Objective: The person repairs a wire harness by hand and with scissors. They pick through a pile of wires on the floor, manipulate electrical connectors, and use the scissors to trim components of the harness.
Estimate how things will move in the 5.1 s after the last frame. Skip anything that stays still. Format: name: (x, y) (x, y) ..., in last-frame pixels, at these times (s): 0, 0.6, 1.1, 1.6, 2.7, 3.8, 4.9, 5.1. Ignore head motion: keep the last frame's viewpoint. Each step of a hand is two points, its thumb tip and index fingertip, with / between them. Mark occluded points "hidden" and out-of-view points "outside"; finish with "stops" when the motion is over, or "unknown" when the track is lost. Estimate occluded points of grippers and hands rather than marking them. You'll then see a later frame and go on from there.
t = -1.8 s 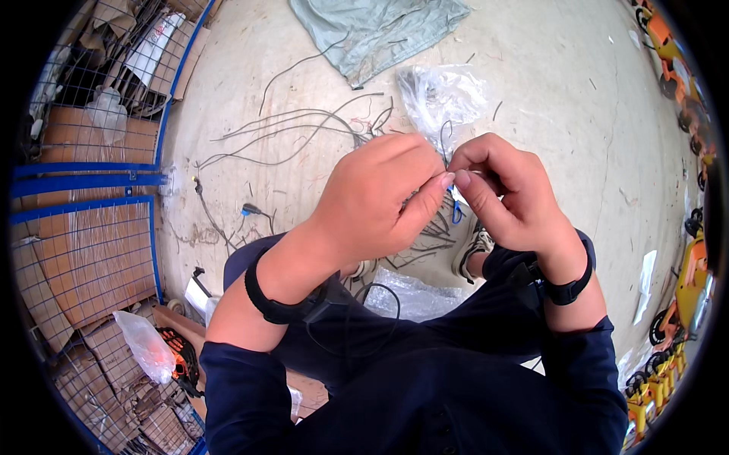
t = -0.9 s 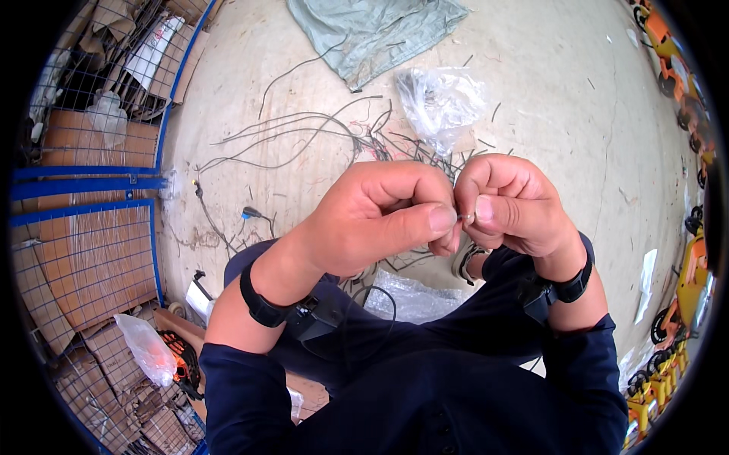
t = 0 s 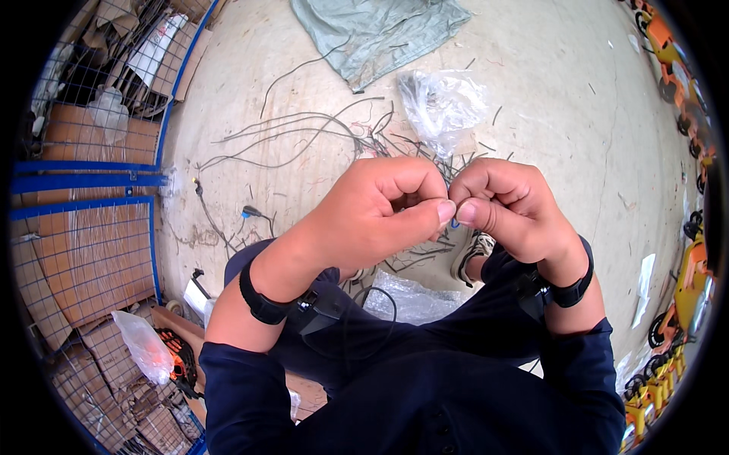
thin dark wire: (452, 200) (450, 176) (448, 191) (434, 198) (438, 169) (450, 162) (468, 178) (464, 171)
left hand: (442, 211)/(427, 224) (450, 194)/(432, 198) (441, 204)/(425, 224) (442, 216)/(438, 247) (443, 188)/(421, 192) (448, 198)/(431, 210) (461, 197)/(464, 141) (444, 205)/(452, 151)
right hand: (460, 211)/(454, 207) (459, 193)/(451, 190) (456, 202)/(449, 201) (489, 205)/(473, 222) (445, 184)/(443, 192) (459, 200)/(452, 199) (485, 174)/(469, 183) (479, 172)/(466, 179)

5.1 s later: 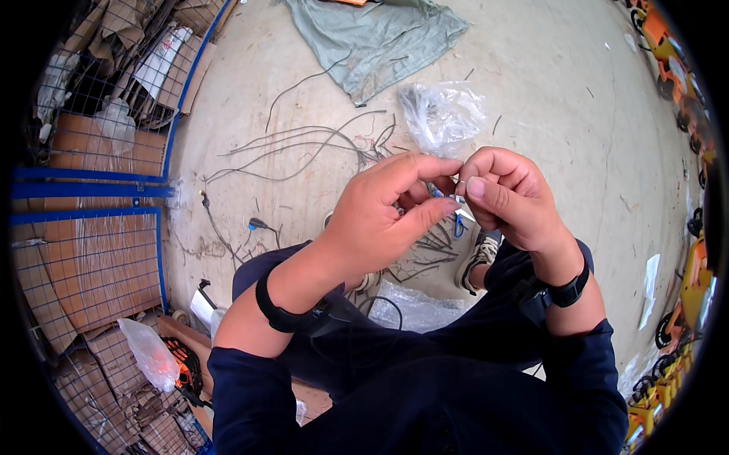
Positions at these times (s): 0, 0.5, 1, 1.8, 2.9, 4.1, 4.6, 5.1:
blue-handled scissors: (458, 208) (458, 208) (458, 208) (458, 208) (526, 188) (510, 142) (499, 188) (466, 221)
thin dark wire: (459, 182) (439, 176) (428, 158) (407, 149) (416, 132) (488, 169) (467, 151) (469, 183)
left hand: (441, 214)/(448, 163) (400, 170)/(413, 165) (374, 131)/(397, 144) (401, 177)/(401, 172) (395, 92)/(408, 99) (484, 181)/(486, 186) (455, 176)/(462, 168) (459, 196)/(468, 187)
right hand: (473, 183)/(461, 189) (467, 185)/(463, 188) (473, 164)/(468, 166) (470, 190)/(475, 198) (528, 188)/(522, 189) (495, 146)/(491, 147) (506, 171)/(497, 180) (474, 203)/(481, 205)

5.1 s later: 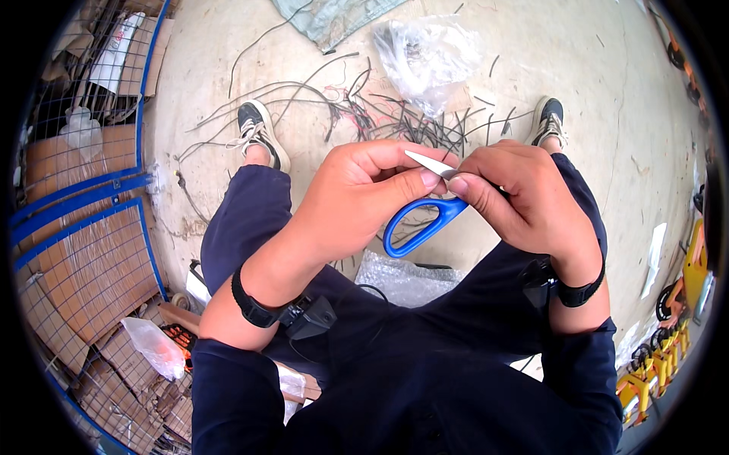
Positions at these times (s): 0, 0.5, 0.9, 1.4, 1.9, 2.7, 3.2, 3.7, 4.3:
blue-handled scissors: (449, 202) (482, 180) (460, 217) (468, 208) (465, 212) (496, 193) (466, 210) (477, 204) (463, 206)
thin dark wire: (449, 156) (447, 151) (453, 157) (458, 158) (459, 152) (449, 146) (463, 157) (468, 148) (459, 147)
right hand: (457, 186)/(468, 187) (485, 149)/(495, 159) (465, 195)/(470, 197) (470, 181)/(485, 191) (468, 186)/(473, 189) (496, 158)/(501, 172) (466, 184)/(473, 189) (474, 172)/(487, 183) (463, 177)/(473, 188)

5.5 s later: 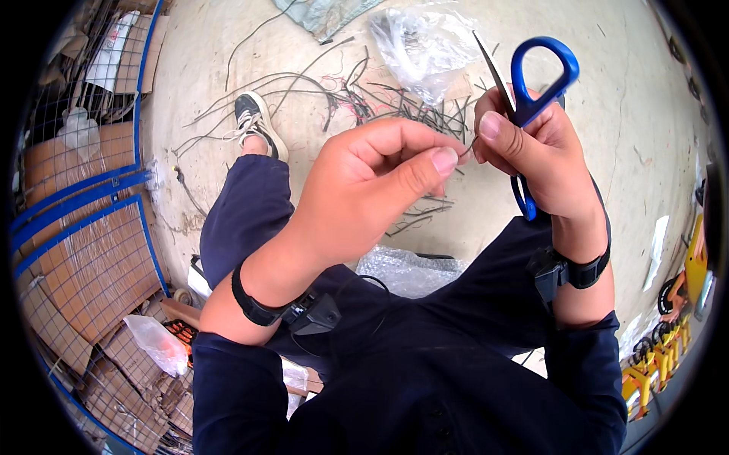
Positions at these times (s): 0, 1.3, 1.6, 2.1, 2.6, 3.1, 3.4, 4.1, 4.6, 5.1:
blue-handled scissors: (522, 116) (465, 205) (463, 207) (464, 196) (468, 190) (493, 179) (460, 194) (536, 107) (505, 128) (468, 153)
thin dark wire: (468, 148) (473, 147) (475, 148) (470, 142) (463, 138) (444, 111) (463, 130) (441, 108) (465, 120) (440, 154)
left hand: (444, 164)/(458, 147) (440, 177)/(460, 151) (438, 178)/(462, 154) (437, 170)/(458, 148) (439, 163)/(456, 150) (422, 140)/(437, 117) (435, 160)/(452, 141) (419, 141)/(435, 118) (430, 152)/(444, 128) (396, 180)/(409, 167)
right hand: (478, 123)/(473, 127) (469, 185)/(476, 189) (464, 184)/(468, 190) (465, 168)/(481, 181) (467, 161)/(484, 178) (494, 145)/(496, 167) (458, 164)/(469, 180) (545, 74)/(522, 98) (460, 134)/(469, 128) (459, 143)/(471, 129)

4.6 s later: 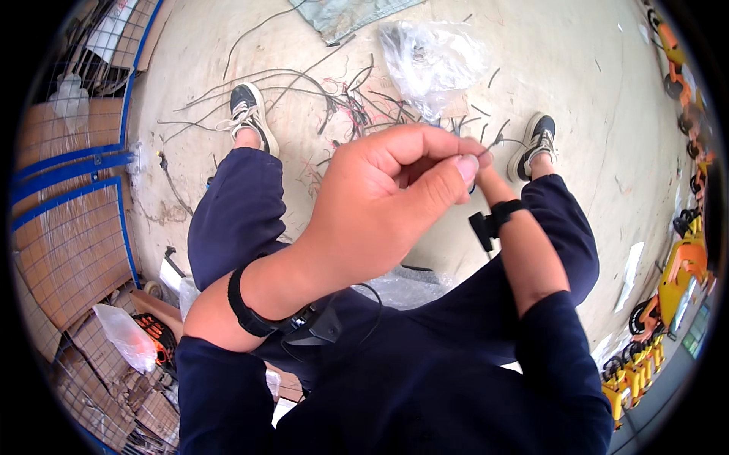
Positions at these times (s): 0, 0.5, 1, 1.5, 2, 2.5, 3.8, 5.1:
blue-handled scissors: (518, 148) (487, 163) (451, 180) stops
thin dark wire: (494, 143) (467, 170) (462, 146) (458, 152) (456, 154) (464, 153) (463, 180) (450, 141)
left hand: (463, 168)/(472, 148) (423, 191)/(436, 179) (425, 172)/(435, 157) (426, 175)/(449, 151) (431, 181)/(452, 156) (434, 185)/(454, 165) (444, 190)/(446, 186) (433, 171)/(434, 163)
right hand: (451, 152)/(459, 147) (448, 160)/(460, 148) (483, 167)/(484, 160) (456, 172)/(459, 166) (448, 173)/(461, 175) (458, 174)/(470, 181) (472, 183)/(473, 179) (461, 171)/(463, 156)

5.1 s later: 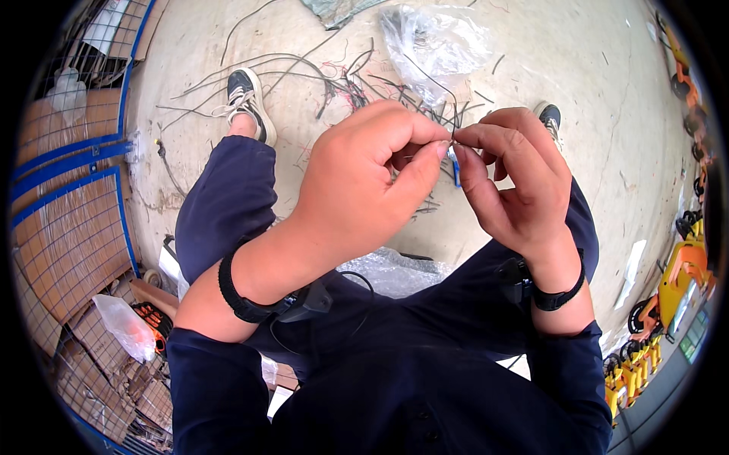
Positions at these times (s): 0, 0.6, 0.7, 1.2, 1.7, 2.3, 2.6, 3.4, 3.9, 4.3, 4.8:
thin dark wire: (454, 119) (458, 138) (458, 138) (457, 137) (453, 139) (461, 143) (450, 141) (454, 147) (471, 171) (456, 151) (461, 163)
left hand: (435, 152)/(437, 144) (435, 150)/(443, 145) (436, 150)/(443, 146) (439, 147)/(445, 142) (433, 145)/(440, 138) (438, 153)/(447, 144) (430, 152)/(436, 142) (438, 154)/(439, 151) (440, 161)/(452, 151) (432, 156)/(440, 146) (435, 169)/(436, 168)
right hand: (467, 154)/(469, 136) (465, 160)/(470, 145) (465, 158)/(470, 144) (498, 123)/(505, 117) (462, 152)/(466, 138) (470, 148)/(480, 146) (478, 151)/(482, 144) (479, 163)/(474, 144) (479, 160)/(463, 174) (469, 165)/(468, 153) (472, 167)/(474, 150)

